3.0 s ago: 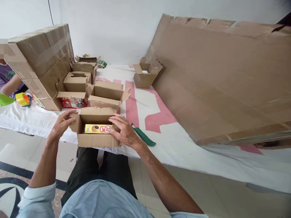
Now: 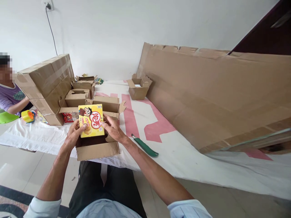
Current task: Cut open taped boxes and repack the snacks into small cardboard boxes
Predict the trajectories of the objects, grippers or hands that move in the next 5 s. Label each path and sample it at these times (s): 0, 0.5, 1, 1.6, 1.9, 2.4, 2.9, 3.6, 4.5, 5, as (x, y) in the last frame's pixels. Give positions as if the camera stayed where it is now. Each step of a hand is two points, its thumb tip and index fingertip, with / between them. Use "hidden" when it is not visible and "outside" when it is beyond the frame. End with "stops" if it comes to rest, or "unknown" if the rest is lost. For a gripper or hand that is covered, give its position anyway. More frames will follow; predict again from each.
open small cardboard box: (98, 145) (98, 145) (98, 145) (98, 145) (98, 145) (98, 145) (98, 145) (98, 145) (96, 144) (102, 150)
yellow snack box: (91, 121) (84, 115) (87, 112) (89, 115) (89, 115) (89, 112) (90, 110) (94, 113) (51, 111) (99, 137)
left hand: (88, 125)/(86, 119) (77, 119)/(74, 115) (85, 121)/(82, 118) (89, 125)/(86, 122) (89, 125)/(86, 123) (87, 122)/(84, 119) (88, 121)/(85, 115) (88, 124)/(87, 118) (55, 124)/(47, 117) (86, 143)/(86, 133)
right hand: (99, 122)/(97, 114) (97, 121)/(96, 113) (99, 111)/(97, 106) (98, 112)/(97, 109) (98, 112)/(97, 109) (99, 111)/(98, 105) (102, 109)/(101, 100) (103, 113)/(100, 108) (100, 147)/(97, 144) (104, 148)/(103, 136)

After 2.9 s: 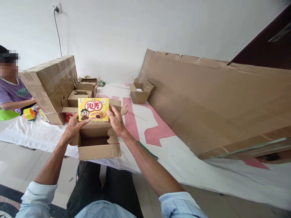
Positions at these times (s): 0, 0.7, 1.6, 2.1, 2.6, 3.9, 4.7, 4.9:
open small cardboard box: (98, 143) (98, 143) (98, 144) (104, 150) (118, 156) (121, 151) stops
yellow snack box: (94, 110) (97, 114) (55, 109) (101, 137) (129, 143) (134, 131) (136, 136) (137, 136)
red snack packet: (69, 117) (69, 117) (69, 117) (69, 117) (69, 117) (77, 114) (79, 107) (79, 107)
left hand: (92, 121)/(88, 115) (91, 124)/(90, 118) (59, 121)/(51, 115) (88, 143)/(88, 133) (98, 131)/(101, 131) (81, 115)/(77, 114) (84, 109)/(79, 108) unknown
right hand: (106, 109)/(104, 101) (106, 114)/(103, 109) (101, 147)/(99, 145) (106, 148)/(105, 137) (131, 153)/(132, 147) (135, 139)/(136, 136) (137, 145)/(139, 141) (137, 143)/(136, 142)

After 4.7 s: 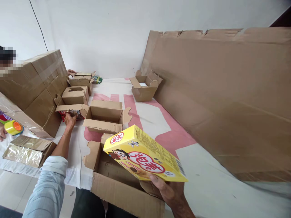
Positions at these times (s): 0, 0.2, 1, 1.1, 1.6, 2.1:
right hand: (147, 170)/(149, 164) (146, 169)/(145, 166) (146, 172)/(142, 169) (146, 172)/(140, 168) (143, 171)/(138, 166) (144, 172)/(138, 166)

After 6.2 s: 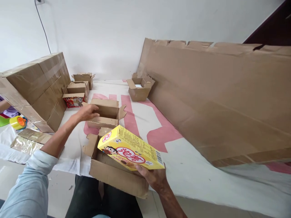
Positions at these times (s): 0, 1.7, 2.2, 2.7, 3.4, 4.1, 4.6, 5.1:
open small cardboard box: (116, 168) (116, 168) (99, 152) (96, 142) (106, 143) (105, 142) stops
yellow snack box: (130, 150) (119, 140) (94, 131) (74, 104) (77, 113) (73, 119) (76, 112) (79, 112)
open small cardboard box: (104, 113) (74, 101) (75, 99) stops
left hand: (97, 114)/(97, 110) (94, 106)/(93, 102) (91, 135)/(91, 127) (74, 107)/(72, 101) (75, 115)/(75, 110) (74, 119)/(75, 115) (73, 110)/(74, 107) (81, 113)/(81, 111)
right hand: (134, 161)/(132, 156) (122, 153)/(122, 143) (106, 145)/(107, 136) (104, 158)/(103, 152) (115, 164)/(124, 144) (115, 162)/(126, 142) (114, 162)/(125, 142) (112, 165)/(127, 142)

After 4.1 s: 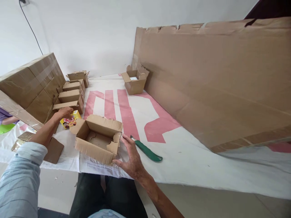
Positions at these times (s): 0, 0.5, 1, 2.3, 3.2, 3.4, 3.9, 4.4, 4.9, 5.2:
open small cardboard box: (98, 139) (98, 140) (98, 139) (68, 117) (66, 119) stops
yellow snack box: (70, 119) (73, 113) (75, 113) hidden hidden hidden hidden hidden hidden hidden
left hand: (71, 120)/(72, 115) (69, 110)/(71, 108) (76, 113)/(76, 112) (60, 125)/(61, 123) (69, 132)/(71, 127) (82, 151)/(82, 144) (76, 164)/(78, 158) (57, 177)/(60, 175) (18, 151)/(17, 152) (28, 149)/(29, 150)
right hand: (112, 158)/(121, 137) (111, 158)/(120, 137) (110, 161)/(123, 137) (116, 157)/(120, 143) (120, 155)/(118, 148) (124, 156)/(122, 152) (86, 174)/(86, 166) (74, 207)/(72, 199) (94, 174)/(90, 168) (94, 177)/(89, 167)

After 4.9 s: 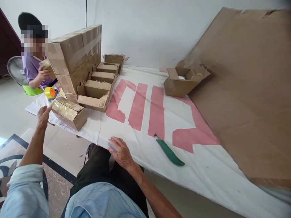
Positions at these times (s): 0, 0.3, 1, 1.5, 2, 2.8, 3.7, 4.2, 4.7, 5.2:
taped small cardboard box: (69, 113) (73, 114) (118, 131) (118, 130) (118, 129) (115, 126) (115, 128) (115, 128) (116, 126) (115, 123)
green utility knife: (169, 151) (169, 151) (169, 151) (169, 151) (165, 142) (153, 122) (117, 121) (111, 119) (173, 119) (163, 137)
left hand: (51, 107)/(49, 107) (60, 107)/(59, 109) (96, 124)/(98, 123) (98, 124)/(98, 122) (100, 123)/(100, 123) (100, 126)/(100, 118) (99, 128)/(102, 121) (99, 128)/(102, 120) (99, 126)/(102, 118) (101, 122)/(102, 114)
right hand: (109, 147)/(106, 141) (107, 150)/(105, 141) (127, 143)/(134, 130) (151, 146)/(152, 138) (164, 146)/(165, 146) (153, 127)/(149, 130) (117, 122)/(114, 125) (111, 118)/(118, 125) (171, 119)/(173, 122) (163, 141)/(163, 137)

